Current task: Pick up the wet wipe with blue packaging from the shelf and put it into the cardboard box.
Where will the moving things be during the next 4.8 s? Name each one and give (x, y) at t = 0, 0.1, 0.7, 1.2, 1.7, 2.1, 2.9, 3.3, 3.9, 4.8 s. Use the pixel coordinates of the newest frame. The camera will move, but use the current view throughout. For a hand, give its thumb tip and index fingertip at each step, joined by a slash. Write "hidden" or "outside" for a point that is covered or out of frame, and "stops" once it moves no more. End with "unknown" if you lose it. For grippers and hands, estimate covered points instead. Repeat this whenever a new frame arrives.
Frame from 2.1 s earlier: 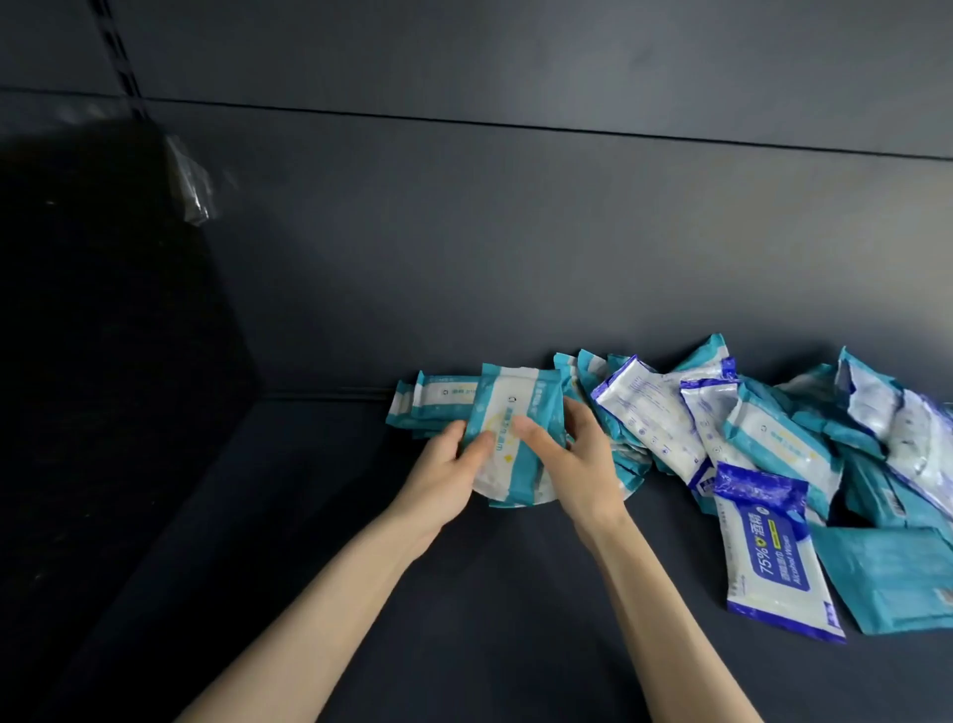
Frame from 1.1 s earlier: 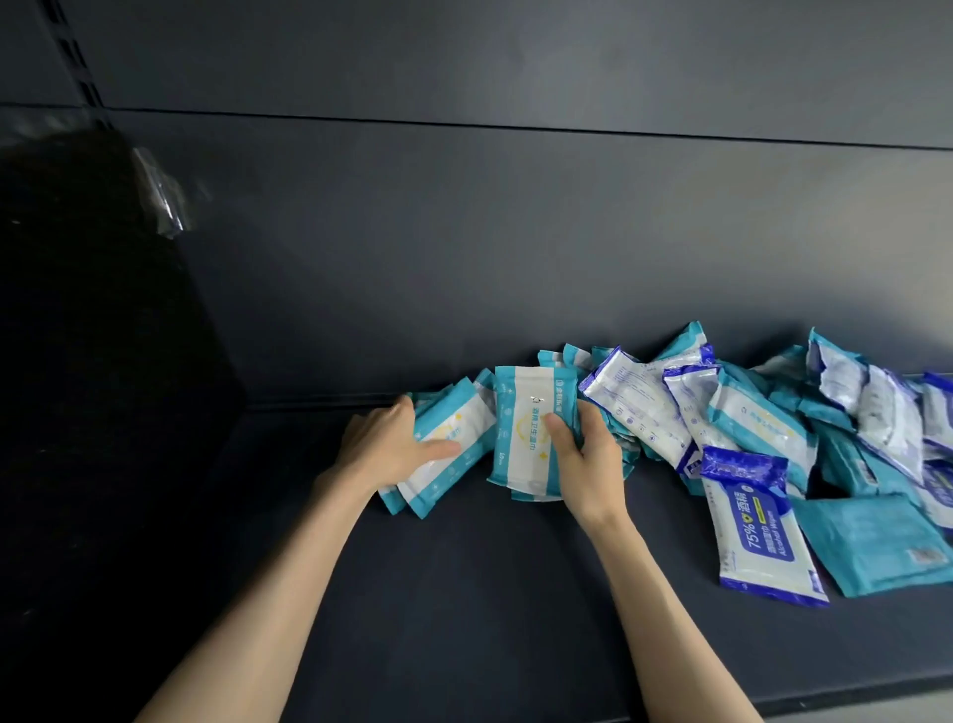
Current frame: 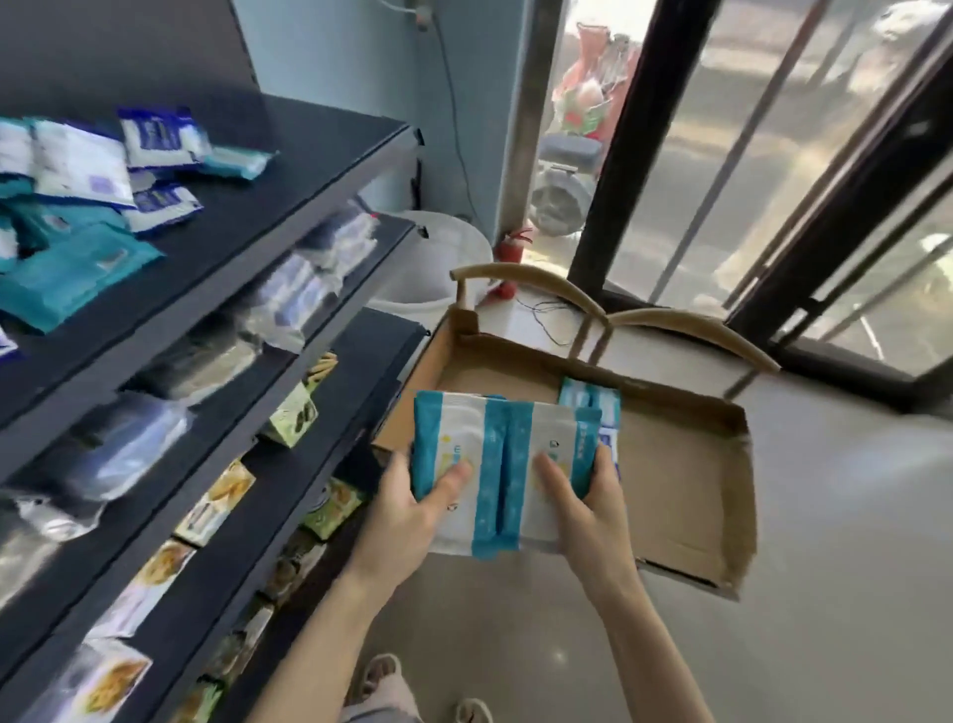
teal wet wipe packs: (551, 474) (594, 470) (654, 385) (630, 378) (611, 404) (611, 403) (615, 399) (615, 399) hidden hidden
teal wet wipe packs: (460, 471) (508, 459) (603, 364) (593, 368) (581, 393) (582, 393) (584, 392) (584, 392) hidden hidden
left hand: (469, 464)/(457, 434) (518, 452)/(504, 422) (602, 358)/(596, 353) (591, 364)/(585, 362) (582, 385)/(571, 386) (581, 388)/(570, 383) (520, 330)/(506, 326) (327, 537)/(297, 524) outside outside
right hand: (539, 457)/(551, 439) (586, 454)/(598, 435) (650, 374)/(661, 373) (627, 373)/(635, 369) (609, 393)/(620, 397) (611, 396)/(618, 397) (551, 324)/(546, 315) (387, 470)/(377, 460) outside outside

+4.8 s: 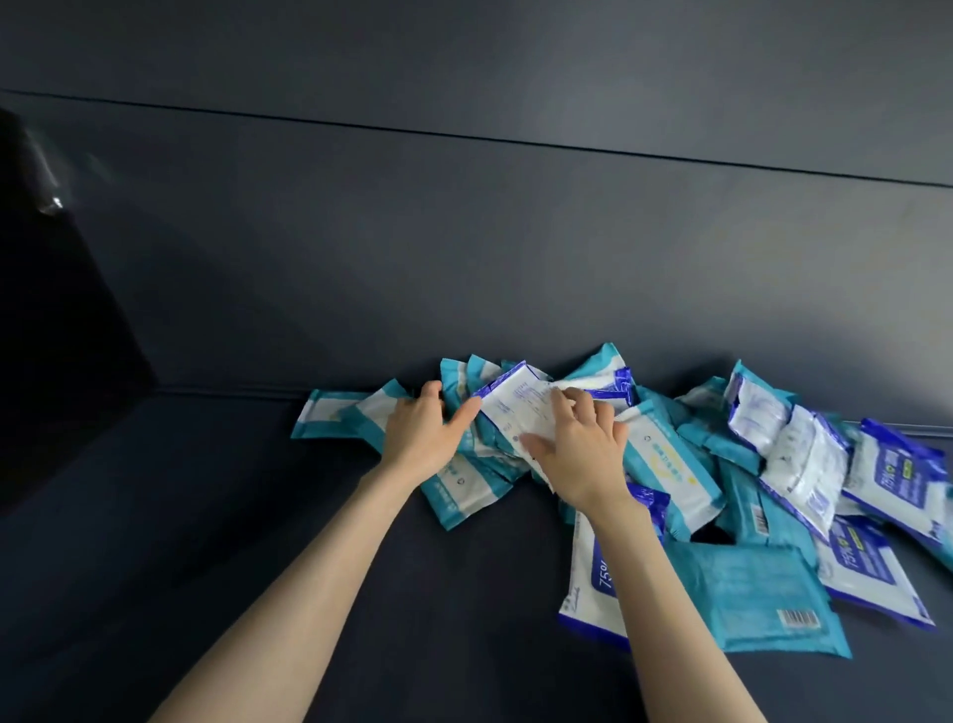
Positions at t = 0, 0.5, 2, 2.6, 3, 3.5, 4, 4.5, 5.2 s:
teal wet wipe packs: (469, 400) (472, 402) (449, 421) (445, 413) (430, 399) (436, 425) (441, 440) (434, 457) outside
white and blue alcohol wipe packs: (524, 414) (531, 419) (560, 445) (541, 392) (533, 347) (527, 425) (525, 461) (581, 459) hidden
left hand: (475, 397)/(443, 395) (506, 417)/(476, 391) (456, 418)/(427, 398) (451, 416)/(425, 396) (435, 405)/(424, 388) (437, 413)/(433, 408) (453, 432)/(444, 415) (453, 462)/(447, 424) outside
right hand: (524, 423)/(555, 381) (515, 407)/(560, 404) (545, 432)/(584, 415) (532, 391)/(558, 370) (521, 336)/(554, 318) (515, 411)/(525, 407) (507, 442)/(533, 424) (563, 437)/(570, 421) outside

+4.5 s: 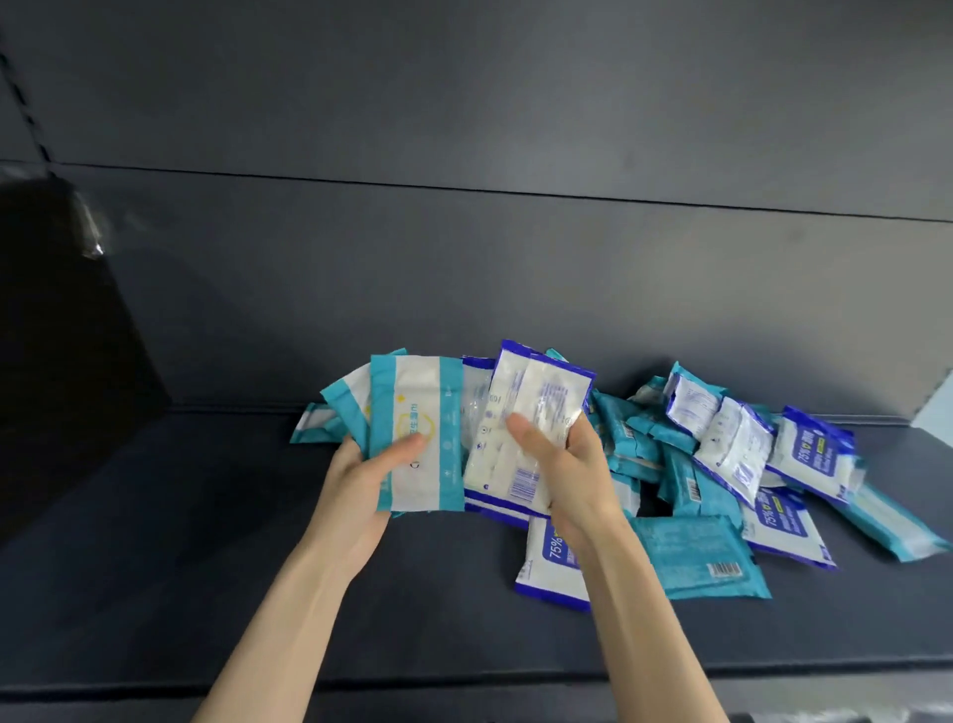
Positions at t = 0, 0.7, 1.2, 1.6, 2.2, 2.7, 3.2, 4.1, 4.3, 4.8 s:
teal wet wipe packs: (410, 432) outside hidden hidden outside outside outside outside outside hidden
white and blue alcohol wipe packs: (527, 431) outside hidden hidden hidden outside outside outside outside hidden
left hand: (425, 436)/(420, 409) outside unknown
right hand: (510, 412)/(517, 401) outside unknown

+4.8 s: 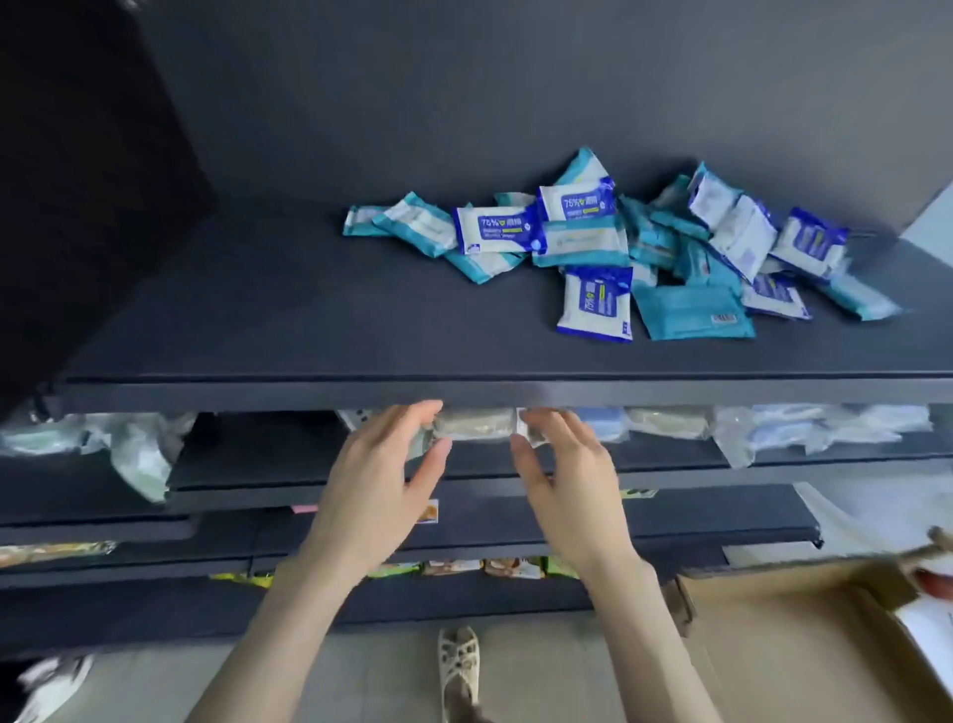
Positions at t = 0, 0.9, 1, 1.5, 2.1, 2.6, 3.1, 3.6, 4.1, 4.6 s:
teal wet wipe packs: (410, 224) (415, 227) (413, 229) (391, 236) (381, 236) (356, 223) (388, 178) (386, 362) outside outside
blue and white 75% alcohol wipe pack: (499, 228) (491, 228) (493, 228) (479, 228) (471, 224) (443, 190) (468, 154) (470, 375) outside outside
left hand: (446, 438)/(441, 404) (436, 225)/(433, 190) (435, 223)/(428, 197) (416, 229)/(388, 198) (404, 226)/(360, 216) (371, 200)/(343, 212) (394, 150)/(404, 157) (398, 343)/(412, 330) outside outside
right hand: (518, 433)/(518, 412) (480, 227)/(495, 188) (473, 228)/(497, 196) (451, 218)/(483, 212) (443, 221)/(467, 200) (417, 189)/(438, 166) (464, 125)/(474, 139) (476, 356)/(489, 352) outside outside

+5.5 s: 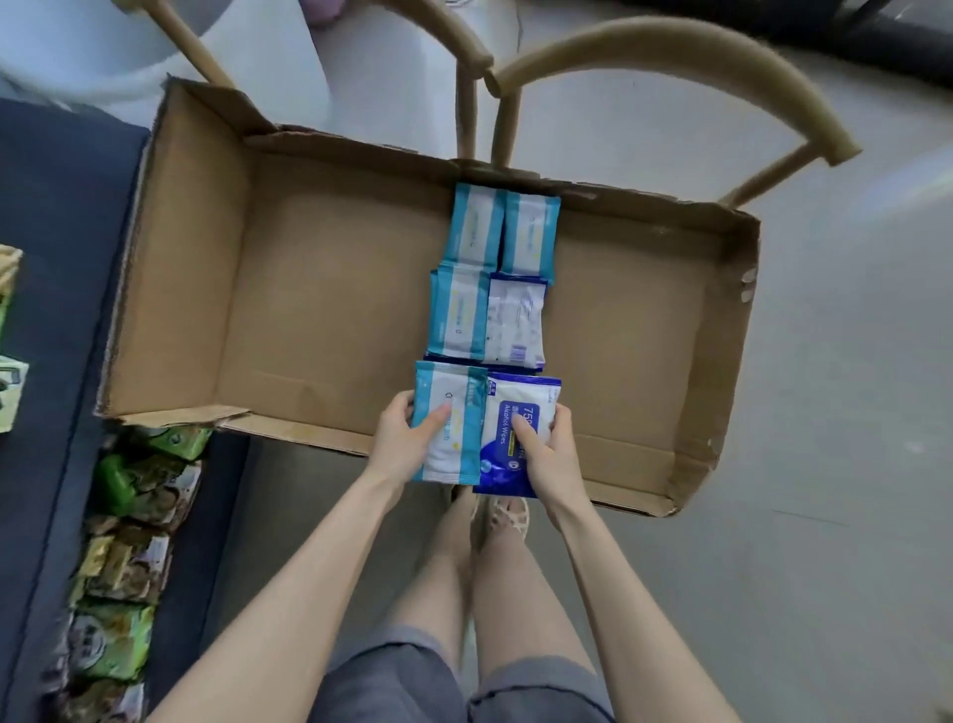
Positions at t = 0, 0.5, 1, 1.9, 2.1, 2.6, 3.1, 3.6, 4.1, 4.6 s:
teal wet wipe packs: (450, 423) (449, 406) (448, 407) (395, 487) stops
blue and white 75% alcohol wipe pack: (517, 434) (501, 423) (501, 419) (441, 527) stops
left hand: (448, 402)/(438, 393) (453, 399)/(423, 374) (442, 398)/(434, 378) outside outside unknown
right hand: (516, 412)/(530, 402) (488, 410)/(521, 393) (496, 407)/(518, 390) outside outside unknown

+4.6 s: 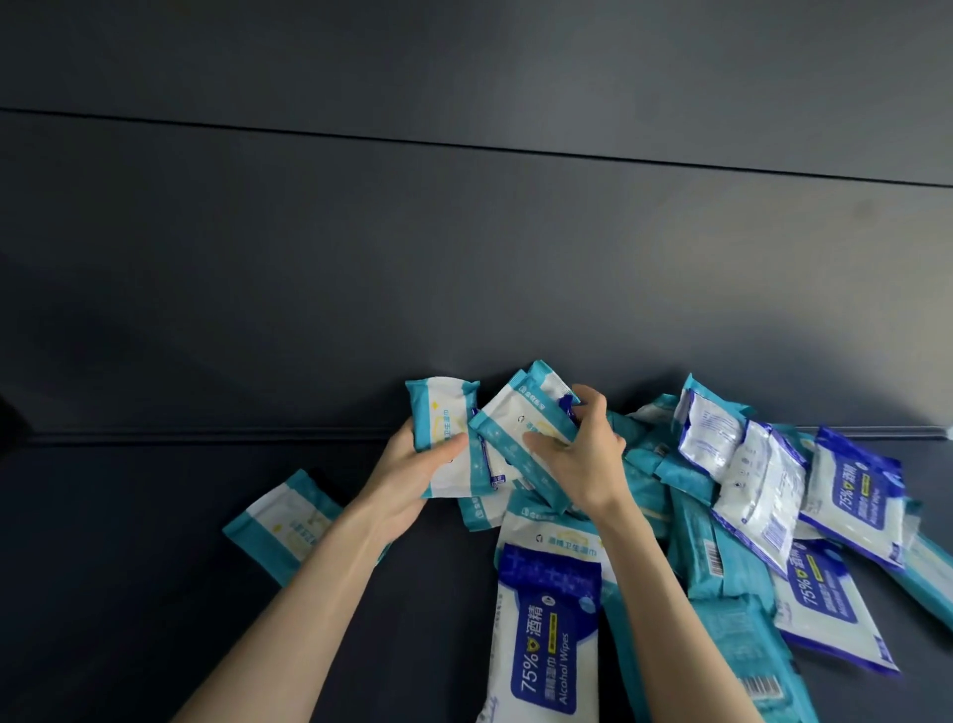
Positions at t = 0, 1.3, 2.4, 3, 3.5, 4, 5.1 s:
teal wipe pack bunched with a blue pack: (448, 437) (515, 619) outside hidden hidden outside outside
teal wipe pack bunched with a blue pack: (529, 435) (636, 607) outside hidden hidden hidden outside
left hand: (467, 435)/(465, 409) (530, 581)/(524, 607) outside unknown
right hand: (528, 426)/(563, 390) (625, 573)/(642, 583) unknown

